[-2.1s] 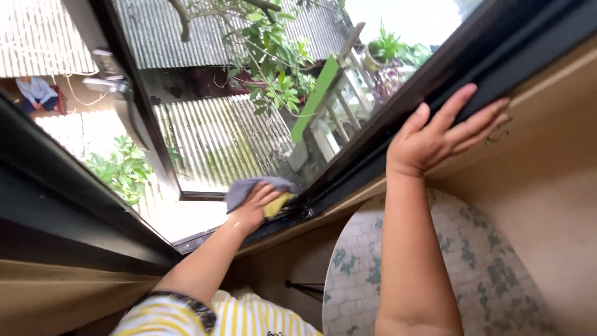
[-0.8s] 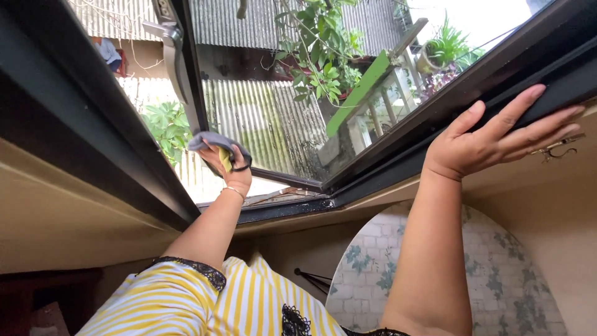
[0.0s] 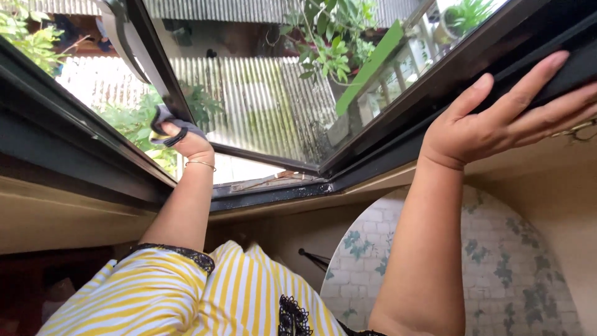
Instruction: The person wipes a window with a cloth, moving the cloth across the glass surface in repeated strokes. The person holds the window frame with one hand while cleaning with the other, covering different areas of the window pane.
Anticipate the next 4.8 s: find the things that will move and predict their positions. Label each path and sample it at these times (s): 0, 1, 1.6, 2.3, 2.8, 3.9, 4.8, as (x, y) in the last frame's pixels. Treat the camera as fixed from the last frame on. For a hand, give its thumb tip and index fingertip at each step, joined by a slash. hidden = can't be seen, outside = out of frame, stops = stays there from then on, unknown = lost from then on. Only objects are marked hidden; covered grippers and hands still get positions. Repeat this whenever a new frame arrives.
grey and yellow cleaning cloth: (173, 130) (198, 122) (260, 162) outside (252, 105) (281, 173) (258, 165)
black-framed glass window sash with handle: (271, 79) (271, 83) (262, 66) (257, 58) (257, 48) (244, 69) (234, 71)
left hand: (162, 123)/(160, 115) (221, 113)/(183, 107) (255, 149)/(260, 142) (172, 104)/(167, 82) (157, 101)/(165, 84) (130, 135)/(163, 152) (99, 131)/(141, 150)
right hand: (491, 83)/(559, 60) (494, 85)/(562, 66) (341, 127)/(367, 103) outside (227, 100)/(187, 78) (295, 188)/(305, 178) (249, 167)/(259, 163)

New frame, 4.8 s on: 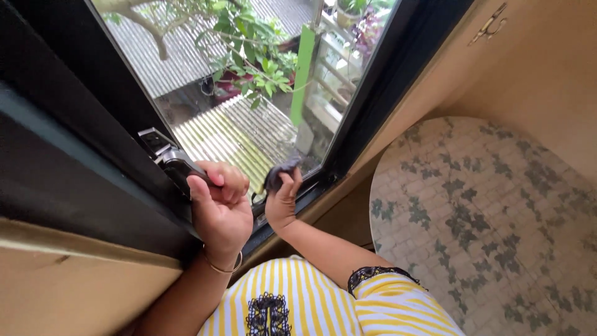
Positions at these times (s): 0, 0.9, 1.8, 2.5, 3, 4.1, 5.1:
grey and yellow cleaning cloth: (280, 175) (250, 142) (282, 162) (274, 189) (351, 72) (336, 130) (309, 122)
black-framed glass window sash with handle: (250, 95) (257, 93) (252, 91) (248, 98) (257, 102) (261, 111) (263, 118)
left hand: (189, 177)/(220, 181) (196, 178)/(220, 182) (205, 176)/(224, 181) (209, 178)/(225, 180) (214, 179)/(229, 178) (208, 174)/(225, 175) (205, 168)/(187, 152)
right hand: (273, 181)/(281, 172) (218, 144)/(240, 144) (283, 150)/(296, 144) (266, 191)/(285, 180) (353, 78)/(367, 64) (335, 118)/(355, 106) (323, 117)/(336, 89)

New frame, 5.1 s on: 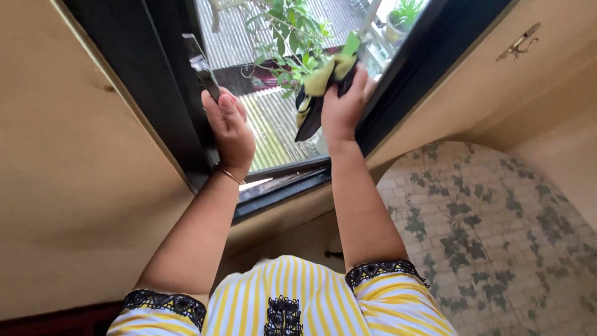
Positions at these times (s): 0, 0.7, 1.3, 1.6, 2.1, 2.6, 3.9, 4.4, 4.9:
grey and yellow cleaning cloth: (324, 89) (317, 184) (361, 116) (319, 132) (275, 149) outside (276, 36) (336, 110) (321, 118)
black-framed glass window sash with handle: (285, 79) (278, 89) (286, 88) (280, 79) (285, 74) (284, 63) (280, 67) (283, 61) (272, 76)
left hand: (223, 101)/(211, 87) (208, 84)/(192, 73) (231, 79)/(215, 68) (245, 86)/(223, 68) (237, 90)/(219, 74) (241, 86)/(229, 74) (225, 81)/(218, 69) (228, 84)/(213, 71) (227, 83)/(223, 77)
right hand: (338, 88)/(354, 63) (327, 177)/(336, 170) (376, 105)/(405, 90) (354, 21)/outside (277, 142)/(285, 136) outside (280, 37)/(272, 23) (345, 100)/(357, 86) unknown

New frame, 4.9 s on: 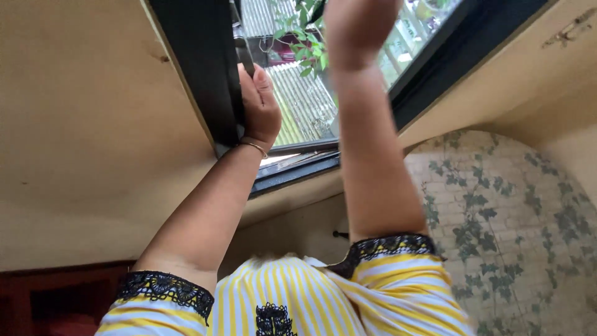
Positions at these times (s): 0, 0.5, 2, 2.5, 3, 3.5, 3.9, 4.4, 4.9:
grey and yellow cleaning cloth: (348, 108) (332, 116) (402, 14) (307, 82) (418, 6) (306, 68) (353, 107) (324, 32) (327, 122)
black-framed glass window sash with handle: (308, 65) (318, 59) (314, 50) (318, 50) (321, 44) (325, 50) (321, 38) (328, 42) (325, 33)
left hand: (262, 71)/(258, 64) (258, 69)/(245, 52) (257, 68)/(243, 54) (255, 71)/(246, 60) (255, 68)/(239, 50) (257, 72)/(242, 56) stops

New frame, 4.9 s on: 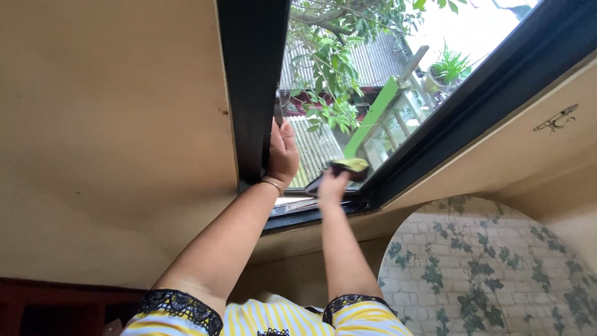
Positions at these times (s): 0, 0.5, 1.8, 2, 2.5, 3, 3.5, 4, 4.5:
grey and yellow cleaning cloth: (340, 172) (355, 120) (310, 164) (298, 185) (370, 165) (319, 143) (396, 131) (323, 101) (384, 151)
left hand: (288, 123)/(278, 111) (290, 124)/(279, 111) (286, 123)/(277, 110) (285, 125)/(279, 114) (286, 123)/(280, 113) (288, 122)/(282, 111) (289, 120)/(280, 109) (292, 124)/(286, 122) (292, 124)/(284, 115)
right hand: (331, 167)/(338, 165) (331, 132)/(341, 118) (294, 153)/(307, 146) (282, 168)/(288, 168) (362, 151)/(365, 154) (303, 164)/(296, 139) (375, 136)/(396, 120) (309, 122)/(296, 85) (366, 148)/(379, 138)

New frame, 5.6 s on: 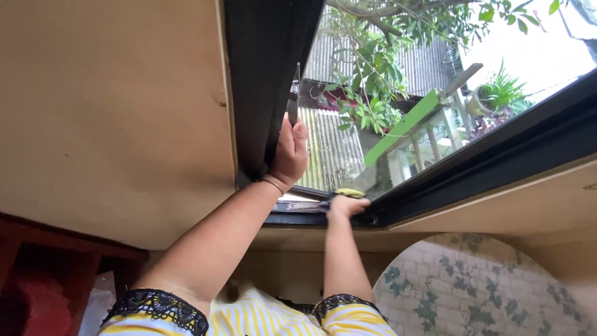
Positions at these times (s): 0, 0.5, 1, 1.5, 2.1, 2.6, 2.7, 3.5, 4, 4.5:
grey and yellow cleaning cloth: (345, 196) (328, 154) (362, 187) (428, 87) (371, 181) (385, 121) (401, 116) (309, 230) (311, 238) (336, 218)
black-framed glass window sash with handle: (368, 107) (379, 111) (384, 114) (390, 113) (385, 110) (390, 111) (390, 111) (375, 119) (364, 124) (366, 125)
right hand: (345, 197)/(360, 198) (316, 156)/(338, 144) (349, 171)/(377, 173) (369, 84)/(420, 59) (362, 171)/(365, 179) (345, 126)/(366, 100) (360, 119)/(386, 94) (318, 229)/(326, 213) (314, 240)/(328, 229) (339, 217)/(354, 214)

